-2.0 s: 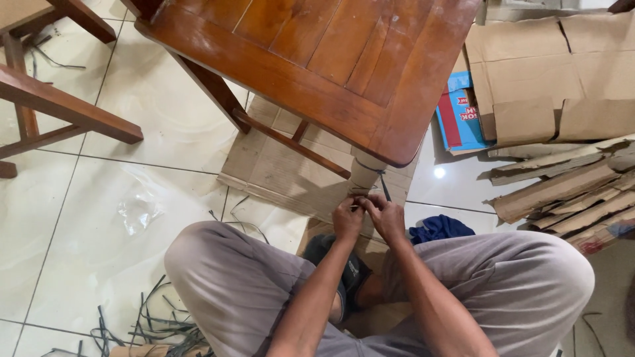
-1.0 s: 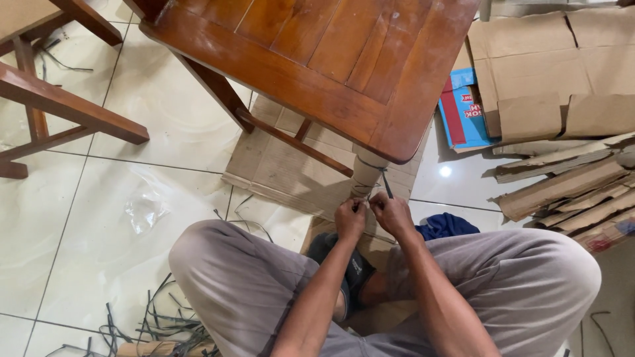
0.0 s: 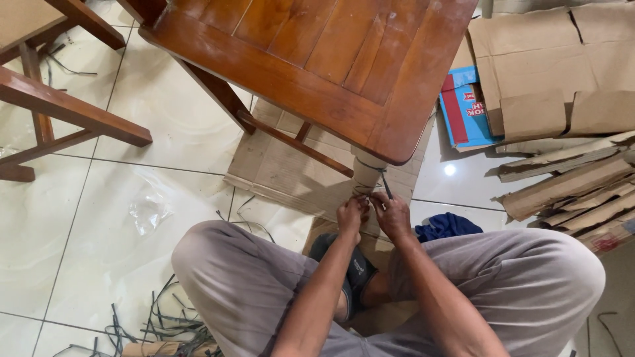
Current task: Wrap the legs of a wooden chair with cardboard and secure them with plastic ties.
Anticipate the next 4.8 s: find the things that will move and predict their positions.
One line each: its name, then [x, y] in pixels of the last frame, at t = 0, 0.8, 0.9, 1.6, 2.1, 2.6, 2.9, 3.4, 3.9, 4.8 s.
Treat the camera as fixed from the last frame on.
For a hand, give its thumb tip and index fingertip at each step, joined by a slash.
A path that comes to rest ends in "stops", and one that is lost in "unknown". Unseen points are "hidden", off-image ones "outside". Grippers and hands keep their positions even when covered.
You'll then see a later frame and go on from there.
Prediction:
thin black plastic tie: [364, 195] [365, 196] [365, 195] [365, 195] [365, 194] [370, 193] [371, 193] [371, 195] [372, 194] [434, 158]
left hand: [360, 195]/[362, 196] [369, 197]/[366, 202] [368, 197]/[366, 202] [367, 196]/[363, 199] [368, 194]/[362, 198] [363, 197]/[364, 199] [368, 197]/[362, 196] [380, 197]/[379, 198] [379, 197]/[376, 198] [324, 140]/[324, 136]
right hand: [372, 199]/[372, 198] [374, 198]/[373, 196] [372, 198]/[371, 195] [374, 199]/[372, 196] [374, 199]/[375, 193] [387, 192]/[394, 190] [394, 197]/[397, 193] [385, 207]/[386, 207] [383, 209]/[382, 213] [419, 157]/[414, 140]

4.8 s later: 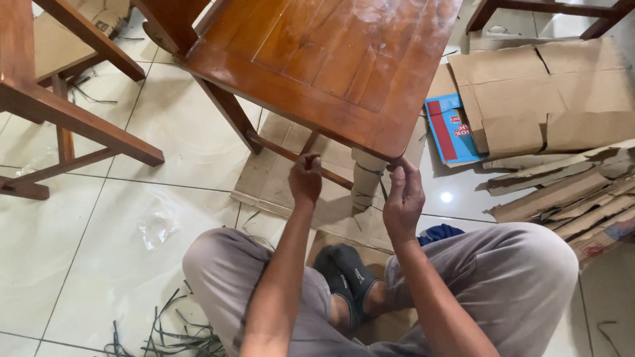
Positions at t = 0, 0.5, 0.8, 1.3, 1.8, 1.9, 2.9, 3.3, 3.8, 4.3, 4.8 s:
wooden chair with carved back: [332, 55] [333, 38] [333, 43] [323, 28] [334, 14] [335, 14] [338, 49] [342, 49] [350, 53] stops
left hand: [319, 160]/[319, 157] [230, 101]/[216, 97] [211, 90]/[195, 70] [205, 79]/[203, 71] [206, 83]/[226, 83] [208, 80]/[229, 84] [231, 152]/[244, 145] [274, 168]/[253, 162] [402, 198]/[400, 198] [455, 250]/[451, 248] [454, 252]/[453, 250]
right hand: [400, 169]/[395, 155] [342, 155]/[388, 136] [345, 157]/[372, 146] [368, 133]/[379, 118] [398, 108]/[414, 94] [399, 110]/[414, 97] [430, 128]/[459, 110] [435, 141]/[456, 137] [434, 200]/[435, 196] [481, 223]/[481, 219] [538, 217]/[543, 216]

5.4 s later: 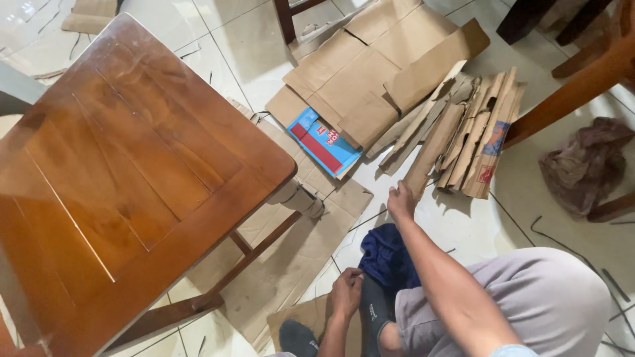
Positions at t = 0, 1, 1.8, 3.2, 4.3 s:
folded cardboard strip: [432, 151] [360, 215] [282, 250] [254, 252] [257, 254]
left hand: [360, 278]/[361, 274] [320, 256]/[311, 248] [244, 305]/[234, 288] [232, 279]/[222, 278] [235, 280]/[225, 273]
right hand: [393, 189]/[398, 181] [335, 277]/[332, 265] [286, 276]/[286, 268] [253, 261]/[249, 253] [252, 262]/[247, 252]

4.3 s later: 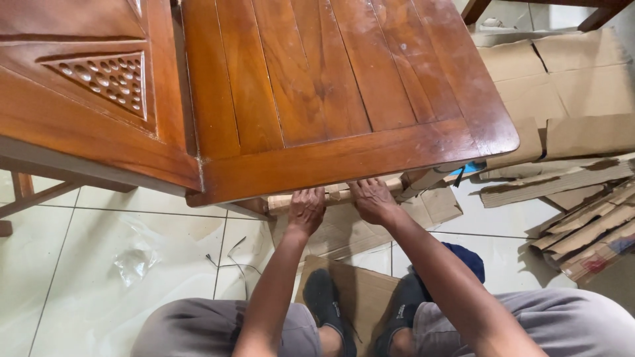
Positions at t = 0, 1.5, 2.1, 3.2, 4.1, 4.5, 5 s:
left hand: [321, 203]/[320, 193] [331, 209]/[323, 197] [326, 204]/[325, 196] [336, 206]/[324, 197] [334, 203]/[319, 201] [334, 201]/[323, 187] [326, 219]/[315, 198]
right hand: [355, 199]/[354, 188] [345, 184]/[356, 192] [344, 183]/[356, 196] [344, 208]/[354, 195] [352, 221]/[351, 190] [360, 254]/[361, 224] [361, 259]/[364, 239]

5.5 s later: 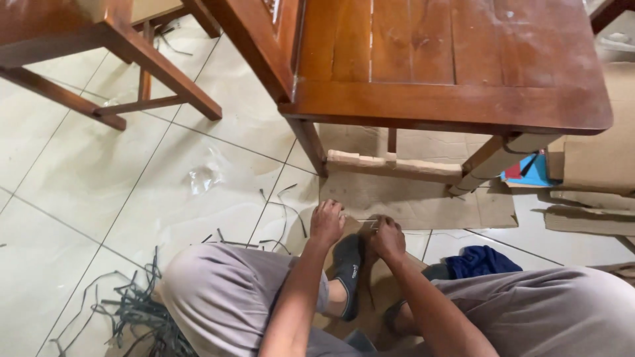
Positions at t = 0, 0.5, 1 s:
left hand: [344, 216]/[342, 209] [305, 233]/[298, 228] [285, 232]/[276, 222]
right hand: [374, 232]/[377, 218] [336, 234]/[341, 220] [332, 228]/[336, 215]

